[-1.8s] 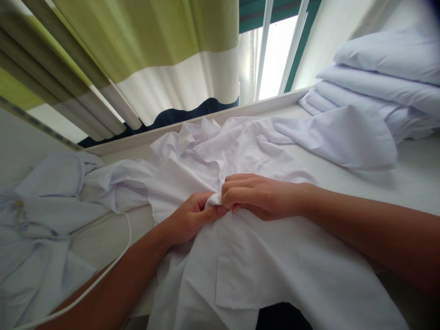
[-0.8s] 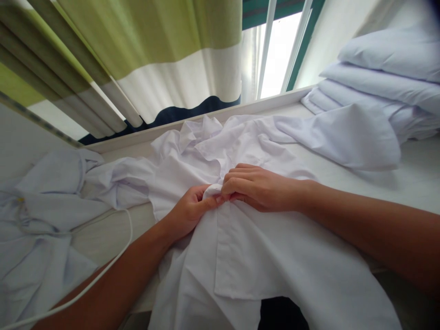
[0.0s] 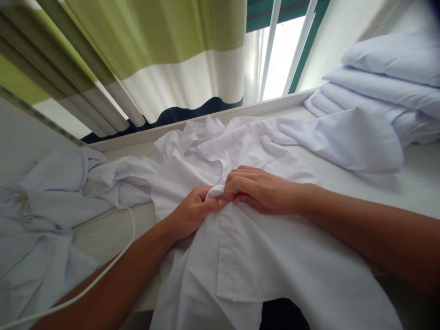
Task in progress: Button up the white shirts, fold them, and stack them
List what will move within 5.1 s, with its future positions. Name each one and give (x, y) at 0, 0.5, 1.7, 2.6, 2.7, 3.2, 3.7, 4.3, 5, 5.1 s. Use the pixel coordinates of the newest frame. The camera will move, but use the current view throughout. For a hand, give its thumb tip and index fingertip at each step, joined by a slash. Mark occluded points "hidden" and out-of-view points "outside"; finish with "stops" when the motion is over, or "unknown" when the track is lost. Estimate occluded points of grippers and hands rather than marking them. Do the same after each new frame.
white long-sleeved shirt: (240, 218) (240, 219) (241, 217) (238, 216) (238, 217) (240, 220) (230, 199) (241, 204) (220, 207) (219, 209)
left hand: (230, 201)/(229, 204) (230, 201)/(230, 205) (227, 193)/(235, 194) (219, 189)/(228, 195) (221, 191)/(229, 197) (227, 203)/(223, 212) (189, 174)/(187, 161) (207, 181)/(214, 180) (187, 181)/(202, 172) (191, 173)/(203, 173)
right hand: (233, 197)/(232, 203) (233, 198)/(234, 200) (232, 195)/(232, 195) (237, 196)/(229, 199) (237, 198)/(229, 201) (249, 146)/(242, 153) (288, 112)/(284, 120) (358, 136)/(372, 126) (215, 126)/(208, 99) (216, 141)/(215, 116)

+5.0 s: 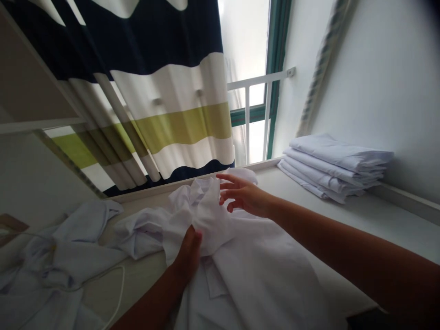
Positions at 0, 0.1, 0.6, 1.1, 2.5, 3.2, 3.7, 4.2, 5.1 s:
left hand: (203, 228)/(211, 221) (205, 222)/(211, 221) (202, 216)/(212, 219) (210, 223)/(215, 227) (212, 227)/(212, 230) (216, 228)/(217, 232) (219, 228)/(218, 231) (222, 232)/(214, 227) (222, 230)/(218, 232)
right hand: (221, 194)/(216, 177) (221, 200)/(219, 183) (212, 240)/(211, 233) (218, 224)/(218, 222) (217, 235)/(214, 224) (221, 228)/(213, 227) (221, 229)/(210, 226) (221, 230)/(213, 227) (229, 226)/(226, 224)

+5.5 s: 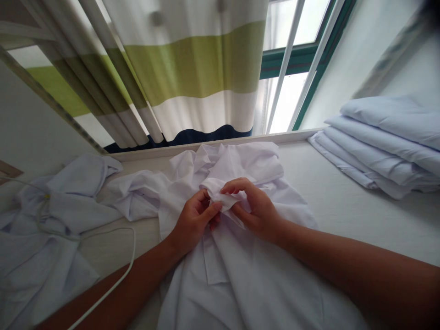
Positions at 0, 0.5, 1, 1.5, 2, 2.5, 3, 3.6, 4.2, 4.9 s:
left hand: (223, 203)/(219, 201) (222, 200)/(220, 203) (221, 202)/(219, 202) (224, 204)/(219, 209) (225, 206)/(219, 212) (216, 198)/(210, 201) (221, 202)/(218, 199) (223, 206)/(222, 202) (219, 198)/(223, 201) (225, 205)/(218, 206)
right hand: (232, 205)/(224, 196) (225, 203)/(219, 199) (225, 204)/(218, 200) (228, 205)/(219, 203) (226, 203)/(215, 204) (229, 194)/(225, 195) (226, 201)/(224, 207) (227, 203)/(226, 207) (229, 201)/(226, 202) (230, 202)/(228, 206)

